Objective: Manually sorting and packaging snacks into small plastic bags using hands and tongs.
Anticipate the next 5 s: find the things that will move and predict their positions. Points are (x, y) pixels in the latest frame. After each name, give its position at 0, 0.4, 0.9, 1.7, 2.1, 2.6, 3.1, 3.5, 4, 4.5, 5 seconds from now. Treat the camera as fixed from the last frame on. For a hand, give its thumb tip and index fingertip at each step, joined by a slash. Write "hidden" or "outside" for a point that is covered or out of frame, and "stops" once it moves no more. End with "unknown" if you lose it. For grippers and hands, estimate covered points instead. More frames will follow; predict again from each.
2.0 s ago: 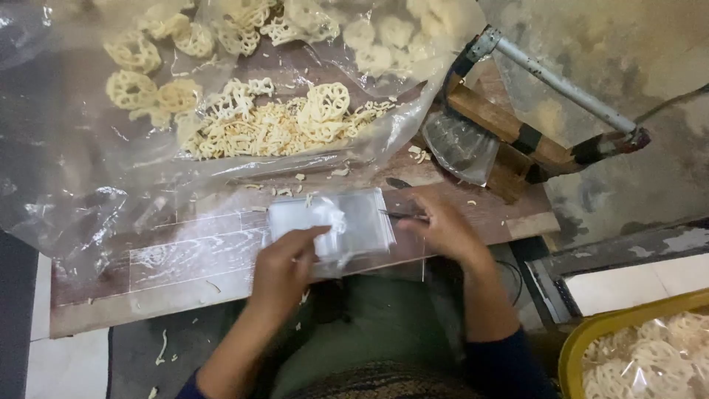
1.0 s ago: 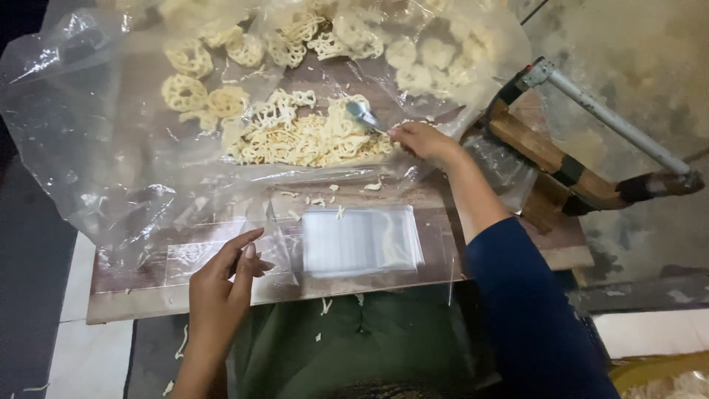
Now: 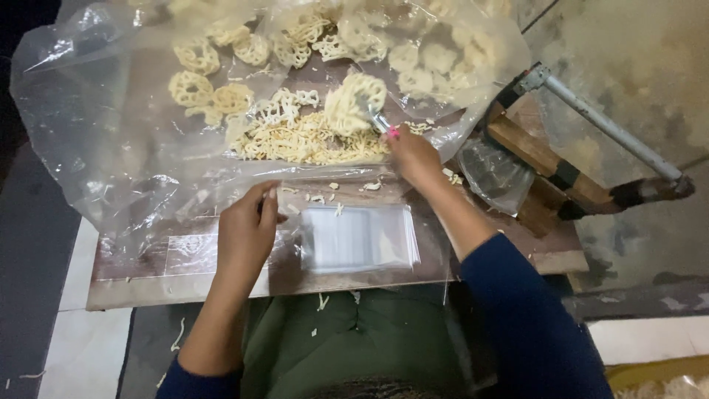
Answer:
metal tongs with pink band: (382, 124) (401, 138) (371, 155) (363, 177) (364, 175) (373, 168) (368, 172) (396, 123) (403, 173) (410, 177) (407, 201)
small clear plastic bag: (282, 213) (318, 189) (336, 185) (314, 198) (312, 196) (326, 222) (325, 224) (304, 193) (328, 199) (341, 214) (342, 227)
bunch of round lattice crackers: (354, 102) (339, 134) (342, 139) (339, 162) (335, 159) (354, 176) (351, 170) (321, 141) (346, 174) (352, 203) (350, 221)
single round lattice cracker: hidden hidden hidden hidden hidden hidden (375, 159) (347, 245) stops
left hand: (273, 198)/(279, 189) (303, 149)/(303, 144) (309, 141)/(299, 118) (300, 168)/(302, 160) (307, 173)/(298, 149) (335, 187)/(328, 181) (328, 174)/(321, 179) (312, 158)/(306, 154) (323, 182)/(317, 176) (335, 204)/(336, 185) (353, 222)/(358, 185)
right hand: (383, 139)/(395, 145) (416, 148)/(432, 153) (377, 177)/(398, 175) (367, 193)/(377, 203) (365, 192)/(374, 202) (390, 185)/(395, 182) (366, 182)/(385, 179) (407, 142)/(407, 156) (425, 184)/(425, 182) (438, 186)/(436, 182) (434, 207)/(431, 190)

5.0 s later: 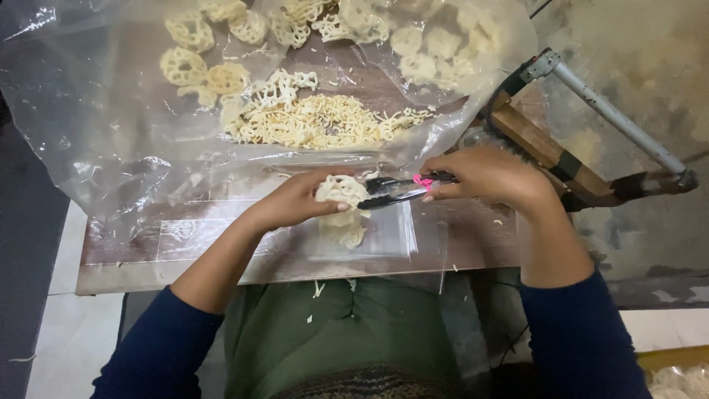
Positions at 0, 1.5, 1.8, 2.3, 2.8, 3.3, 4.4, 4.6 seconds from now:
metal tongs with pink band: (404, 188) (369, 179) (351, 168) (371, 148) (386, 205) (391, 214) (393, 222) (396, 214)
small clear plastic bag: (338, 213) (334, 210) (325, 208) (326, 212) (331, 231) (331, 231) (328, 243) (331, 239)
bunch of round lattice crackers: (341, 195) (336, 182) (323, 179) (317, 183) (330, 214) (331, 225) (328, 241) (334, 233)
left hand: (348, 208)/(355, 171) (334, 181)/(321, 158) (317, 172)/(307, 155) (297, 165)/(300, 155) (336, 201)/(323, 153) (338, 217)/(334, 173) (336, 241)/(339, 200) (338, 248)/(340, 189)
right hand: (432, 195)/(429, 178) (378, 202)/(380, 202) (365, 180)/(360, 200) (389, 167)/(379, 177) (412, 213)/(403, 206) (410, 226)/(408, 209) (413, 234)/(407, 217) (418, 233)/(412, 212)

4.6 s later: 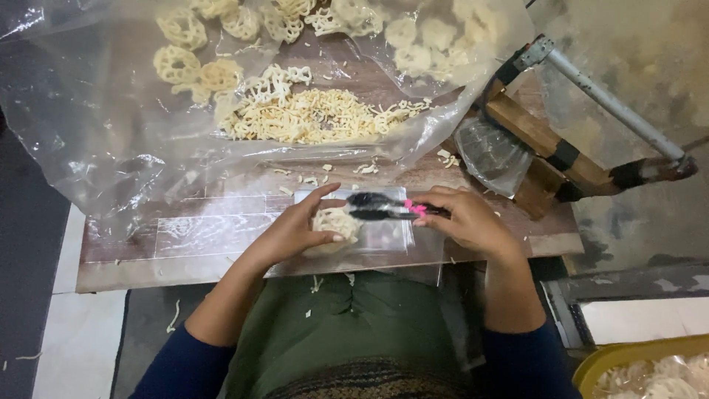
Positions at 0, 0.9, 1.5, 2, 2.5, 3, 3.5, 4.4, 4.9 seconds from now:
metal tongs with pink band: (397, 207) (406, 197) (372, 225) (413, 183) (399, 221) (401, 198) (405, 195) (386, 217) (382, 211)
small clear plastic bag: (332, 233) (288, 216) (286, 225) (309, 235) (347, 240) (343, 238) (324, 240) (345, 267) (350, 280)
bunch of round lattice crackers: (335, 227) (290, 207) (284, 221) (309, 232) (347, 243) (342, 243) (327, 248) (343, 280) (348, 291)
single round lattice cracker: (338, 224) (338, 224) (333, 215) (359, 163) (349, 231) (339, 219) (327, 209) (353, 242) (359, 257)
left hand: (339, 242)/(340, 183) (286, 207)/(275, 183) (281, 223)/(277, 191) (311, 245)/(309, 208) (348, 251)/(349, 219) (338, 228)/(341, 209) (314, 203)/(330, 182) (334, 217)/(350, 212) (351, 221)/(348, 200)
right hand: (419, 225)/(413, 204) (427, 219)/(421, 192) (387, 243)/(393, 224) (438, 196)/(433, 182) (422, 224)/(427, 206) (426, 204)/(426, 188) (432, 208)/(428, 185) (371, 224)/(374, 230) (372, 236)/(376, 232)

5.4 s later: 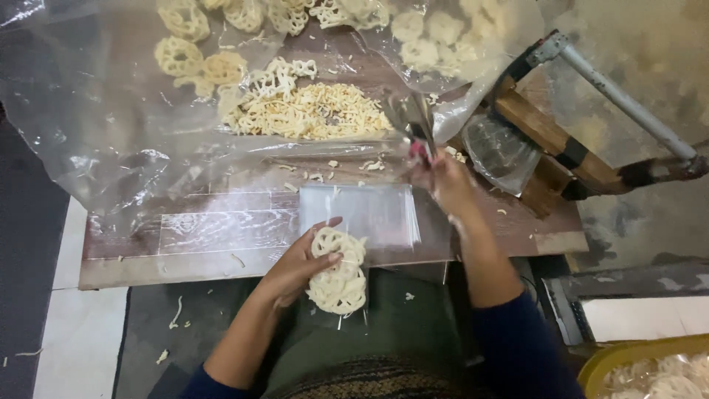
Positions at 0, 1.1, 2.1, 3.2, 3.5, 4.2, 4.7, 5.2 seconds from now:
metal tongs with pink band: (417, 133) (380, 126) (403, 230) (254, 118) (303, 119) (406, 209) (401, 159) (442, 200)
small clear plastic bag: (338, 275) (330, 268) (341, 265) (308, 264) (304, 259) (342, 236) (327, 218) (330, 210)
bunch of round lattice crackers: (337, 286) (330, 278) (339, 271) (307, 275) (304, 269) (337, 245) (324, 224) (325, 218)
small broken cracker piece: hidden (361, 123) (349, 237) (309, 216) (302, 212) hidden hidden hidden
clump of broken lattice crackers: (230, 102) (230, 102) (230, 102) (224, 106) (267, 101) (361, 215) (338, 167) (348, 165)
left hand: (339, 254)/(336, 221) (333, 257)/(325, 217) (341, 287)/(340, 234) (312, 278)/(301, 227) (307, 271)/(293, 223) (340, 266)/(330, 211) (335, 229)/(311, 177) (335, 229)/(313, 173)
right hand: (436, 152)/(420, 160) (395, 139)/(401, 147) (422, 238)/(441, 221) (263, 128)/(277, 125) (313, 130)/(327, 130) (432, 201)/(437, 201) (424, 167)/(430, 154) (457, 217)/(460, 205)

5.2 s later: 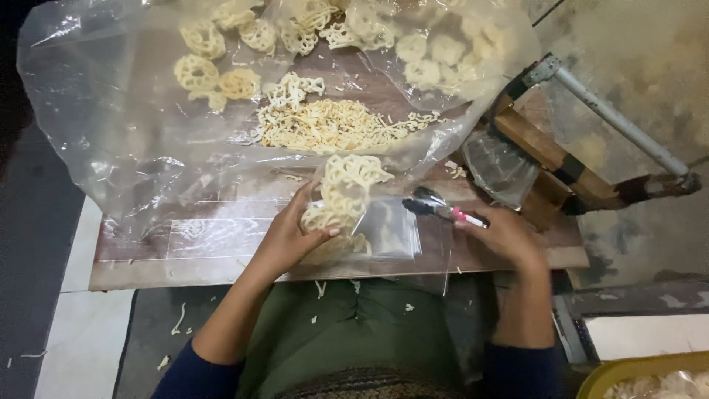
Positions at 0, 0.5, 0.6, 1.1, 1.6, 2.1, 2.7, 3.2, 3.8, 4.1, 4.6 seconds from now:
metal tongs with pink band: (445, 211) (465, 235) stops
small clear plastic bag: (336, 216) (385, 240) (391, 238) (378, 262) (396, 298) (405, 299) (407, 289) (411, 245) (454, 207) (477, 208) (504, 199)
bunch of round lattice crackers: (330, 224) (376, 250) (381, 251) (371, 272) (392, 304) (408, 302) (405, 290) (410, 252) (451, 212) (473, 215) (499, 206)
clump of broken lattice crackers: (356, 173) (416, 213) (418, 216) (399, 235) hidden hidden hidden hidden hidden hidden hidden
left hand: (340, 235)/(320, 180) (381, 266)/(374, 209) (386, 272)/(380, 217) (388, 273)/(379, 223) (380, 238)/(388, 211) (388, 337)/(404, 288) (413, 302)/(414, 264) (410, 225)/(420, 216) (438, 179)/(450, 176) (472, 169)/(488, 169) (494, 156)/(513, 146)
right hand: (459, 228)/(463, 217) (441, 223)/(446, 194) (428, 231)/(428, 202) (414, 235)/(408, 225) (409, 222)/(404, 221) (477, 322)/(461, 298) (417, 283)/(420, 278) (422, 234)/(420, 236) (492, 193)/(496, 186) (511, 199)/(520, 197) (564, 172)/(567, 157)

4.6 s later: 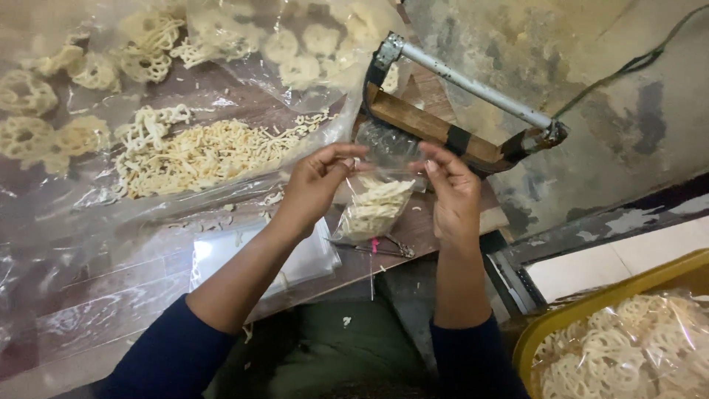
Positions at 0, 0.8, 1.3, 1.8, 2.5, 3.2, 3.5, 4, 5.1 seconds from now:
small clear plastic bag: (377, 204) (427, 152) (429, 151) (419, 174) (350, 252) (359, 284) (474, 305) outside hidden
bunch of round lattice crackers: (373, 213) (422, 163) (424, 163) (415, 184) (349, 258) (359, 290) (469, 314) outside hidden
left hand: (351, 164)/(367, 149) (420, 90)/(417, 91) (416, 88)/(418, 88) (407, 130)/(406, 126) (343, 247)/(318, 184) (370, 285)/(358, 257) (374, 320)/(390, 252) (428, 340)/(446, 302) (289, 295)/(295, 269)
right hand: (427, 162)/(426, 147) (491, 124)/(486, 122) (490, 124)/(487, 125) (492, 143)/(500, 137) (353, 276)/(375, 229) (364, 307)/(394, 258) (468, 317)/(519, 284) (636, 397)/outside (368, 286)/(364, 250)

